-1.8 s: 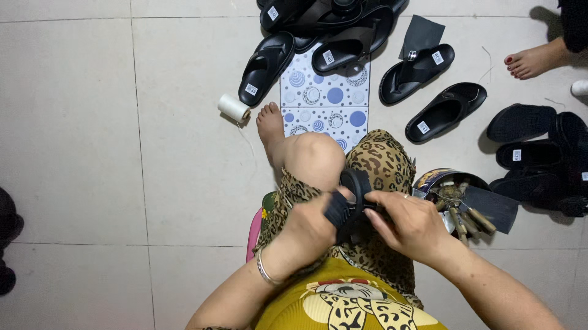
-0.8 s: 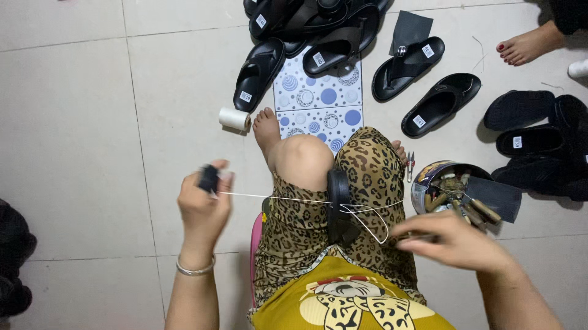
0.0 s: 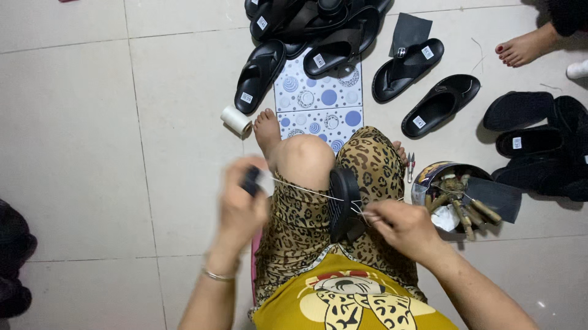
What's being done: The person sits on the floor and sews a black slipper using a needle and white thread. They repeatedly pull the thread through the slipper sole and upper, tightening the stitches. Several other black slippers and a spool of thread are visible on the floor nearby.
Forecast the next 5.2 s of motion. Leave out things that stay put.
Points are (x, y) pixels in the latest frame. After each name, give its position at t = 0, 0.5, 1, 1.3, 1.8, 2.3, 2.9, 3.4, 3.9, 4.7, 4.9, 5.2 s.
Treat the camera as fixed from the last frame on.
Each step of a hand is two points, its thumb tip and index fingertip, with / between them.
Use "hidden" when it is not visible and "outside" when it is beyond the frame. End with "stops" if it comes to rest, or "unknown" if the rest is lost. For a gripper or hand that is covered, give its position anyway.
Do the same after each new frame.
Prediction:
sewing awl needle: (369, 215) (372, 209) (375, 202) (418, 189) hidden hidden (365, 196) (423, 201) (393, 199) (399, 196) hidden hidden
white thread: (317, 193) (391, 206) (316, 178) (357, 198) (367, 194) (382, 168) (340, 198) (375, 196) (342, 195) (352, 201) (347, 208) (358, 187)
left hand: (257, 197)/(267, 173) (341, 229)/(358, 232) (237, 83)/(252, 78) (222, 134)/(228, 143) (330, 206)/(328, 171) (355, 216)/(349, 168) (336, 205)/(338, 190) (337, 199)/(328, 202) (360, 231)/(346, 244) (358, 278)/(352, 280) (361, 279)/(360, 276) (326, 204)/(330, 189)
right hand: (379, 217)/(374, 208) (571, 184)/(564, 175) (364, 215)/(358, 223) (409, 194)/(401, 191) (408, 215)/(389, 192) (377, 206)/(359, 202) (368, 207)/(360, 193) (422, 210)/(404, 191) (383, 207)/(380, 209) (379, 214)/(378, 215) (367, 222)/(358, 223) (382, 172)/(382, 174)

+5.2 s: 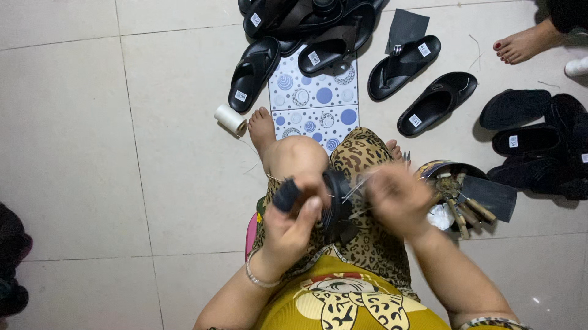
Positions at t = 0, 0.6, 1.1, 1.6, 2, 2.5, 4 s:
sewing awl needle: hidden hidden (374, 215) (366, 204) (361, 195) (338, 196) (420, 187)
white thread: (353, 191) (371, 200) (375, 187) (362, 188) (331, 199) (329, 193) (349, 195)
left hand: (320, 209)/(324, 193) (331, 242)/(326, 247) (268, 94)/(282, 95) (233, 148)/(236, 147) (337, 215)/(335, 171) (345, 209)/(338, 171) (294, 196)/(263, 157)
right hand: (378, 174)/(378, 177) (547, 164)/(544, 156) (359, 215)/(352, 226) (413, 187)/(400, 159) (379, 212)/(353, 194) (364, 197)/(346, 192) (415, 203)/(396, 189)

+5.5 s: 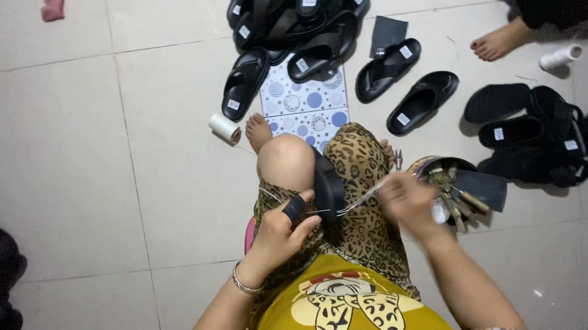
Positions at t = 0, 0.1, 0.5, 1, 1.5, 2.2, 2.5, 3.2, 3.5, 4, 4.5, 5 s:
sewing awl needle: hidden (481, 160) hidden hidden hidden (328, 205) (349, 204) (428, 212) (395, 208) (363, 197) hidden hidden
white thread: (354, 205) (371, 196) (360, 212) (286, 191) (350, 204) (321, 206) (325, 211) (350, 212) (343, 212) (308, 202) (303, 202) (351, 206)
left hand: (319, 221)/(312, 192) (311, 225)/(306, 207) (317, 224)/(335, 223) (206, 132)/(223, 127) (202, 176)/(199, 168) (334, 217)/(324, 180) (306, 224)/(308, 223) (285, 211)/(287, 207) (243, 208)/(250, 204) (331, 237)/(324, 245) (278, 219)/(281, 217) (315, 256)/(304, 269)
right hand: (391, 192)/(390, 187) (478, 160)/(470, 155) (428, 194)/(420, 184) (349, 205)/(343, 221) (401, 196)/(390, 168) (352, 210)/(345, 209) (355, 214)/(350, 200) (426, 236)/(407, 202) (376, 222)/(367, 207) (351, 206)/(345, 214) (329, 205)/(329, 209) unknown

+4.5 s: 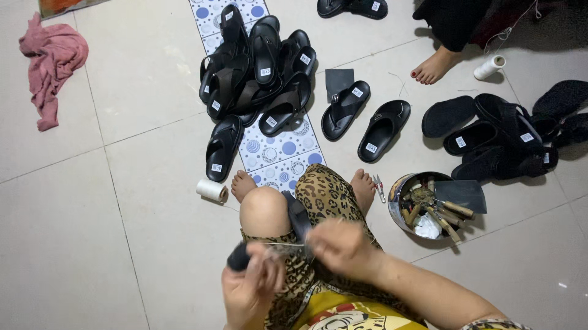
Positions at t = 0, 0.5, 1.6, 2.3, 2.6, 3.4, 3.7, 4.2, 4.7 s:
black slipper: (298, 218) (298, 218) (298, 218) (299, 217) (300, 223) (300, 229) (300, 229) (300, 223) (294, 198)
sewing awl needle: hidden hidden hidden (319, 240) (328, 237) (400, 234) (360, 224) (341, 240) (347, 249)
white thread: (287, 245) (335, 239) (330, 245) (310, 241) (299, 245) (334, 243) (317, 239) (321, 251) (336, 250)
left hand: (266, 266)/(269, 264) (311, 297)/(303, 313) (204, 237)/(200, 235) (326, 256)/(303, 221) (292, 252)/(287, 248) (285, 261)/(286, 246) (285, 256)/(256, 228) (317, 260)/(299, 229) (318, 252)/(311, 236)

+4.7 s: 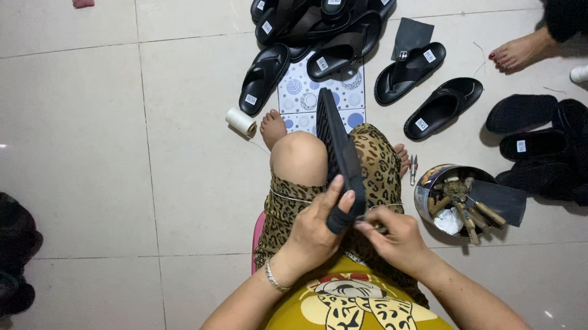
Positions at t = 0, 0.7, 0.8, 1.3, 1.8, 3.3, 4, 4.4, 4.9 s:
black slipper: (340, 156) (337, 161) (334, 162) (341, 177) stops
sewing awl needle: (373, 223) (486, 197) (545, 200) (470, 218) (368, 243) (365, 219) (406, 224) (460, 228) (446, 236)
white thread: (360, 220) (397, 212) (402, 213) (365, 230) (342, 224) (341, 222) (352, 224) (349, 222) (354, 226)
left hand: (347, 218)/(348, 201) (344, 214)/(356, 205) (340, 219)/(354, 209) (333, 246)/(310, 258) (254, 142)/(275, 145) (330, 230)/(325, 214) (319, 228)/(321, 226) (302, 232)/(306, 222) (281, 217)/(269, 196)
right hand: (364, 229)/(371, 227) (506, 182)/(514, 187) (567, 176)/(571, 187) (523, 205)/(527, 196) (371, 255)/(360, 256) (368, 228)/(363, 216) (423, 245)/(394, 216) (475, 245)/(448, 216) (435, 244)/(428, 241)

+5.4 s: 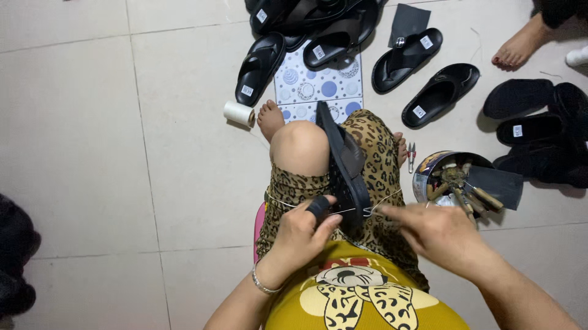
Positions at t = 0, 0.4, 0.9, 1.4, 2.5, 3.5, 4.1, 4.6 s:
black slipper: (345, 165) (345, 165) (345, 165) (345, 165) (337, 156) (342, 158) (345, 149) (339, 149)
sewing awl needle: (386, 214) (381, 217) (374, 222) (366, 206) (352, 202) (407, 217) (460, 189) (497, 169)
white thread: (366, 211) (400, 200) (359, 204) (351, 205) (340, 206) (381, 215) (376, 199) (387, 203)
left hand: (340, 222)/(334, 207) (338, 252)/(322, 261) (288, 137)/(288, 125) (227, 146)/(238, 159) (344, 219)/(331, 191) (362, 234)/(362, 179) (353, 224)/(357, 192) (327, 237)/(309, 233)
right hand: (396, 236)/(375, 216) (534, 141)/(537, 138) (369, 236)/(361, 223) (383, 175)/(385, 187) (368, 211)/(362, 206) (413, 212)/(408, 228) (383, 266)/(380, 269) (519, 159)/(520, 159)

